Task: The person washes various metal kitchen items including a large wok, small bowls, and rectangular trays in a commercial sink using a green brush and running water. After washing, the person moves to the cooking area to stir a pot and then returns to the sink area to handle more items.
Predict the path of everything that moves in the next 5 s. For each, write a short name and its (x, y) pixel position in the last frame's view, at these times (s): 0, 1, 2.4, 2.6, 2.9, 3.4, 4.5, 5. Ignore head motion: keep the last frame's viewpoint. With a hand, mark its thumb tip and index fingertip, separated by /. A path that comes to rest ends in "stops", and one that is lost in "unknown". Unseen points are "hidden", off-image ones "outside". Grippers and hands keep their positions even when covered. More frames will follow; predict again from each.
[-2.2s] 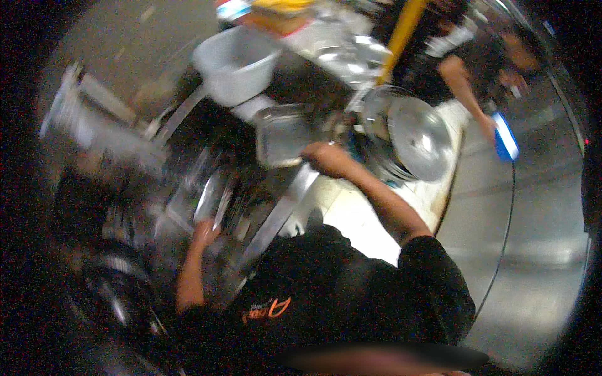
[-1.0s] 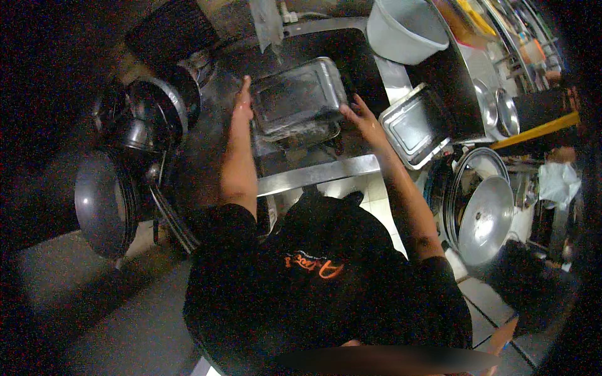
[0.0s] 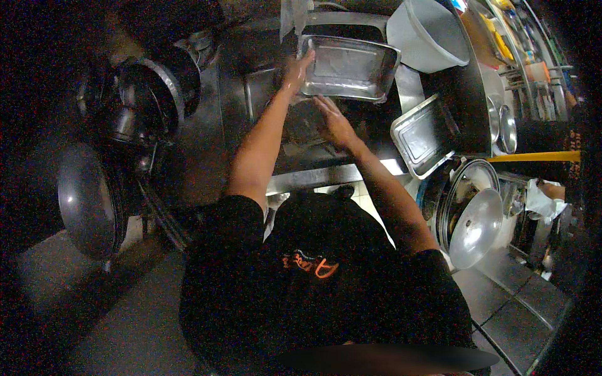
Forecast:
rectangular steel tray: (348, 70) (286, 78) (297, 48) (294, 64) (400, 107) (427, 135) stops
rectangular steel tray: hidden hidden hidden hidden hidden (305, 70) (303, 54) (385, 80)
left hand: (312, 54)/(307, 54) (261, 79)/(250, 77) (296, 43)/(278, 34) (276, 44)/(287, 41) (314, 118)/(314, 108) (304, 51)/(295, 55) (305, 49)/(291, 39) (374, 89)/(357, 72)
right hand: (323, 124)/(317, 98) (313, 95)/(312, 79) (301, 50)/(301, 57) (319, 60)/(315, 63) (406, 156)/(402, 142) (405, 172)/(417, 160) (422, 159)/(442, 153) (436, 159)/(439, 149)

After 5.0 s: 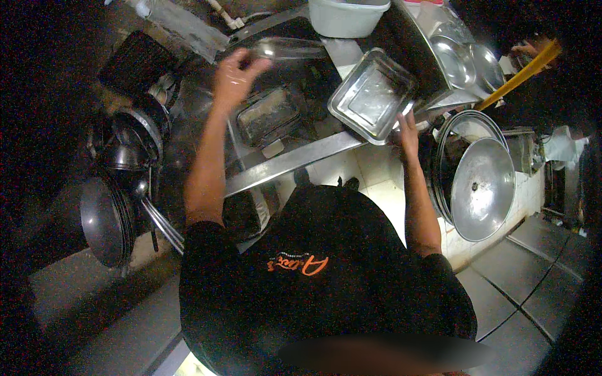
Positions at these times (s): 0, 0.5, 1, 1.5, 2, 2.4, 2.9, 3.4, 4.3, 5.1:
rectangular steel tray: (287, 55) (258, 89) (268, 72) (252, 89) (249, 76) (260, 60) (283, 69) (254, 69) (289, 56) (335, 79)
left hand: (274, 66)/(262, 60) (284, 116)/(277, 109) (261, 61)/(259, 64) (235, 82)/(237, 85) (252, 96)/(256, 88) (256, 88)/(262, 80) (273, 97)/(281, 89) (269, 68)/(265, 59) (273, 63)/(277, 60) (264, 64)/(264, 63)
right hand: (402, 118)/(408, 108) (401, 121)/(409, 114) (403, 127)/(414, 121) (402, 129)/(417, 123) (403, 137)/(418, 130) (408, 142)/(418, 132) (375, 111)/(384, 93) (267, 84)/(279, 67) (344, 83)/(361, 66) (378, 139)/(380, 132)

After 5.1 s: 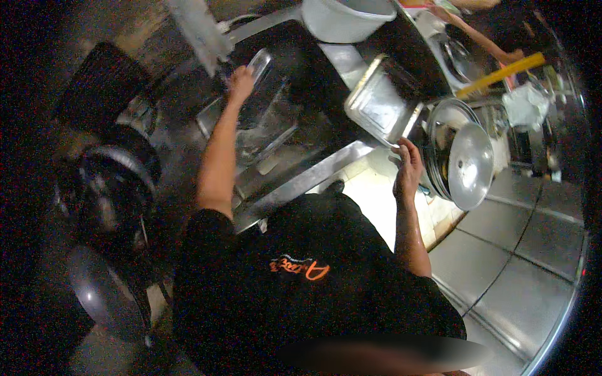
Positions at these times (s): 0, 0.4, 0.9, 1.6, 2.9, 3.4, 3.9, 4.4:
rectangular steel tray: (386, 102) (369, 114) (369, 114) (369, 114) (369, 114) hidden hidden hidden
rectangular steel tray: (256, 83) (249, 124) (263, 75) (251, 93) (356, 70) (387, 99) (387, 99) hidden
rectangular steel tray: hidden hidden hidden hidden (247, 101) (248, 103) (259, 100) (372, 101)
left hand: (251, 74)/(249, 72) (211, 104)/(224, 118) (263, 85)/(250, 77) (260, 115)/(251, 105) (253, 84)/(246, 89) (247, 79)/(243, 86) (232, 74)/(220, 83) (395, 155)/(389, 143)
right hand: (404, 148)/(401, 141) (366, 146)/(363, 137) (332, 153)/(330, 146) (273, 83)/(270, 79) (392, 88)/(393, 69) (410, 164)/(406, 161) (402, 133)/(413, 123) (406, 120)/(406, 114)

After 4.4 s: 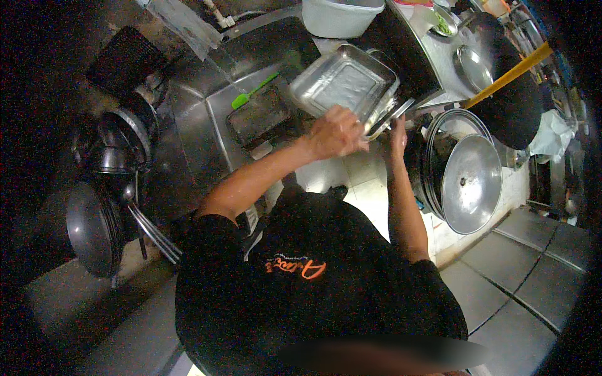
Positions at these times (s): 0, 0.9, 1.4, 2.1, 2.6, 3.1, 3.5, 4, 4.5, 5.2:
rectangular steel tray: (345, 86) (366, 96) (366, 96) (366, 96) (366, 96) (366, 96) (366, 96) hidden hidden hidden
rectangular steel tray: (259, 117) (251, 85) (245, 92) (252, 79) (270, 81) (235, 74) (237, 72) (376, 96) (369, 91) (369, 91)
rectangular steel tray: hidden hidden hidden hidden hidden (266, 124) (266, 124) (266, 124) (252, 100) (250, 71)
left hand: (362, 143)/(356, 129) (251, 81)/(249, 81) (248, 76)/(248, 80) (238, 53)/(234, 54) (242, 54)/(242, 61) (246, 96)/(246, 88) (245, 83)/(240, 77) (343, 113)/(341, 95) (241, 87)/(241, 87) (237, 81)/(239, 59)
right hand: (393, 115)/(399, 111) (388, 126)/(409, 116) (388, 127)/(409, 116) (386, 127)/(405, 115) (390, 127)/(408, 115) (386, 122)/(403, 109) (388, 116)/(404, 108) (406, 119)/(406, 110) (392, 130)/(409, 114) (387, 126)/(403, 111)

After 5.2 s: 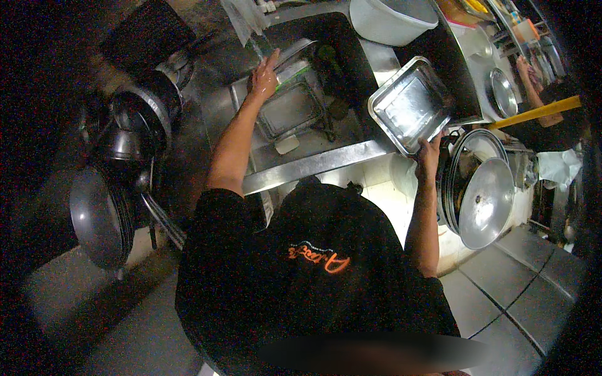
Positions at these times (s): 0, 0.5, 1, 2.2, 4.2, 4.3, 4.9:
rectangular steel tray: (287, 64) (304, 47) (333, 66) (283, 88) (421, 98) (423, 109) (406, 109)
left hand: (270, 73)/(276, 50) (268, 76)/(265, 47) (299, 103)/(291, 87) (256, 107)/(246, 100) (273, 117)/(267, 113) (273, 128)/(267, 124) (263, 137)/(259, 132)
right hand: (422, 139)/(436, 126) (421, 133)/(435, 123) (427, 141)/(444, 132) (313, 70)/(315, 58) (465, 121)/(464, 119) (464, 129)/(463, 128) (422, 135)/(448, 131)

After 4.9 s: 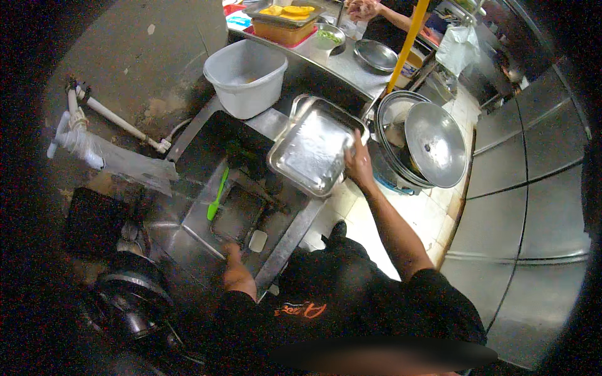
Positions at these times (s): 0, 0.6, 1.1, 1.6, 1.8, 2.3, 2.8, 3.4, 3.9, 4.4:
rectangular steel tray: (237, 213) (202, 189) (222, 201) (206, 193) (212, 199) (259, 144) (317, 139) stops
rectangular steel tray: hidden (239, 214) (239, 214) (239, 214) (239, 214) (239, 214) (239, 214) (226, 206) (203, 205) (203, 213)
left hand: (237, 248)/(231, 246) (190, 192)/(186, 183) (199, 190)/(203, 178) (171, 199)/(163, 192) (175, 200)/(167, 196) (244, 188)/(210, 188) (181, 183)/(188, 180) (213, 203)/(205, 190) (199, 210)/(193, 197) (195, 220)/(186, 214)
right hand: (344, 153)/(359, 132) (350, 147)/(362, 127) (389, 182)/(396, 171) (397, 203)/(398, 193) (397, 217)/(398, 210) (395, 213)/(396, 206) (390, 226)/(392, 220) (381, 243)/(385, 237) (192, 219)/(186, 207) (165, 181)/(165, 176)

